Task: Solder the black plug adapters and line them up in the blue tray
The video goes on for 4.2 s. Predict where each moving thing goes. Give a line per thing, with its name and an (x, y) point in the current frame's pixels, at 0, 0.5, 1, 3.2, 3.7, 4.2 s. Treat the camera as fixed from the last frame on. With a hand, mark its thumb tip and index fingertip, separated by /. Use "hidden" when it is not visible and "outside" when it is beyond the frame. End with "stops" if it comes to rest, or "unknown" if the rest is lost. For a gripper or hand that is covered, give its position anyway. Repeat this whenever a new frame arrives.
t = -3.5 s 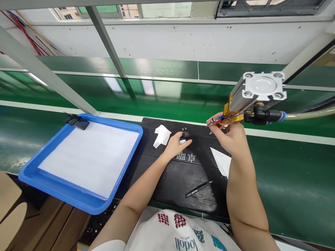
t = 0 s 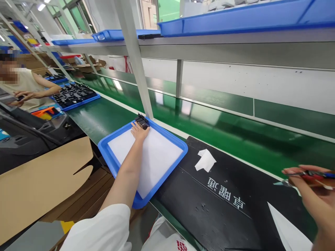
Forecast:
black tweezers: outside outside outside (204, 180) (155, 181) hidden
folded white tissue: (288, 230) (288, 230) (288, 230) outside (191, 193) (232, 173)
left hand: (149, 127)/(135, 123) (151, 128)/(138, 127) (170, 119)/(156, 108) (204, 184)/(201, 182) (159, 179)/(153, 179) unknown

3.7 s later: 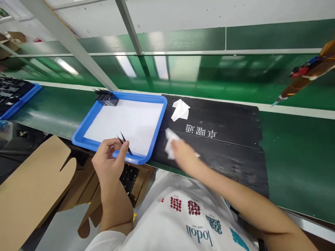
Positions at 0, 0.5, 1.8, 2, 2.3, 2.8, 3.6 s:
black tweezers: (125, 144) hidden (172, 143) (180, 136) hidden hidden hidden
folded white tissue: (172, 143) (203, 113) (286, 218) (291, 195) (219, 136) (299, 202) (274, 184)
right hand: (176, 152)/(172, 151) (211, 116)/(203, 112) (283, 209)/(275, 215) (300, 195)/(283, 186) (223, 141)/(216, 133) (303, 199)/(282, 191) (288, 187)/(270, 186)

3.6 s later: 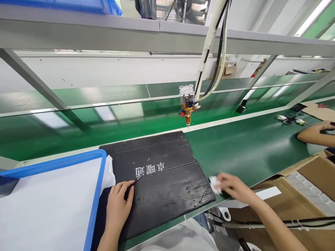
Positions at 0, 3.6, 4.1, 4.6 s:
black plug adapter: (242, 107) (242, 107) (242, 107) (200, 115)
folded white tissue: (215, 184) (208, 166) stops
right hand: (219, 182)/(214, 188) (206, 138)/(201, 138) unknown

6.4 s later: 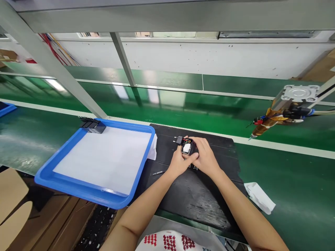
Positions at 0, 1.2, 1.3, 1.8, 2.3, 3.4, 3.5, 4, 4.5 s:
black plug adapter: (186, 146) (185, 150) (183, 149) (177, 143) (188, 153) (184, 152) (184, 152) (183, 148) (182, 148)
black tweezers: (159, 173) (159, 173) (159, 173) (197, 164) (214, 147) (215, 148) (215, 148) (211, 155) (208, 165)
left hand: (196, 153)/(188, 137) (191, 151)/(191, 136) (189, 149)/(189, 135) (185, 146)/(184, 132) (196, 162)/(201, 147) (198, 162)/(199, 145) (198, 162)/(198, 145) (198, 156)/(196, 143) (196, 155)/(194, 143)
right hand: (185, 152)/(187, 137) (178, 173)/(174, 170) (169, 169)/(165, 169) (192, 164)/(192, 166) (202, 154)/(207, 152) (201, 155)/(205, 152) (201, 155)/(205, 152) (212, 161)/(211, 160) (271, 135)/(287, 124)

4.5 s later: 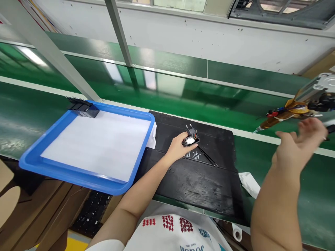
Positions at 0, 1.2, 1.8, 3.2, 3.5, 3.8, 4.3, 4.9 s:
black plug adapter: (191, 139) (185, 136) (186, 137) (182, 136) (183, 132) (183, 133) (184, 137) (183, 138)
hanging gold and silver soldering tool: (303, 105) (237, 115) (234, 118) (240, 116) (260, 106) (266, 103) (268, 103) (265, 104)
left hand: (196, 145)/(195, 134) (194, 139)/(191, 133) (193, 142)/(190, 134) (188, 141)/(186, 134) (185, 135)/(186, 132) (182, 136)/(186, 126) (187, 138)/(185, 133) (184, 141)/(181, 132)
right hand: (277, 129)/(296, 119) (193, 124)/(204, 115) (188, 130)/(202, 119) (196, 132)/(203, 120) (205, 126)/(211, 115) (207, 125)/(210, 120) (212, 123)/(209, 121) (215, 122)/(212, 126)

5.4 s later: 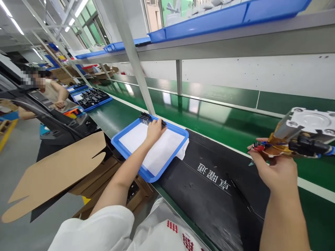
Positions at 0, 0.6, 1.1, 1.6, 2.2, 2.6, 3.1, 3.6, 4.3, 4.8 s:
black plug adapter: (162, 123) (157, 122) (154, 121) stops
black plug adapter: (322, 161) (322, 161) (256, 137) (258, 162) (232, 153) (227, 153) (228, 155) (228, 156) (229, 162) hidden
hanging gold and silver soldering tool: (291, 138) (301, 141) (316, 149) (297, 143) (289, 137) (307, 144) (314, 143) (310, 141) (300, 144) (298, 143)
left hand: (165, 128)/(161, 122) (161, 117)/(153, 107) (245, 150)/(239, 128) (225, 163)/(237, 147) (228, 161)/(226, 152) (230, 165)/(232, 158) (235, 169)/(237, 160) (237, 170)/(238, 160) (242, 178)/(243, 164) unknown
right hand: (249, 147)/(251, 142) (258, 150)/(256, 149) (284, 160)/(275, 161) (273, 156)/(266, 157) (246, 152)/(245, 149) (236, 150)/(248, 150) (238, 148)/(249, 147) (238, 150)/(253, 146) (229, 152)/(244, 149) (229, 153)/(240, 149)

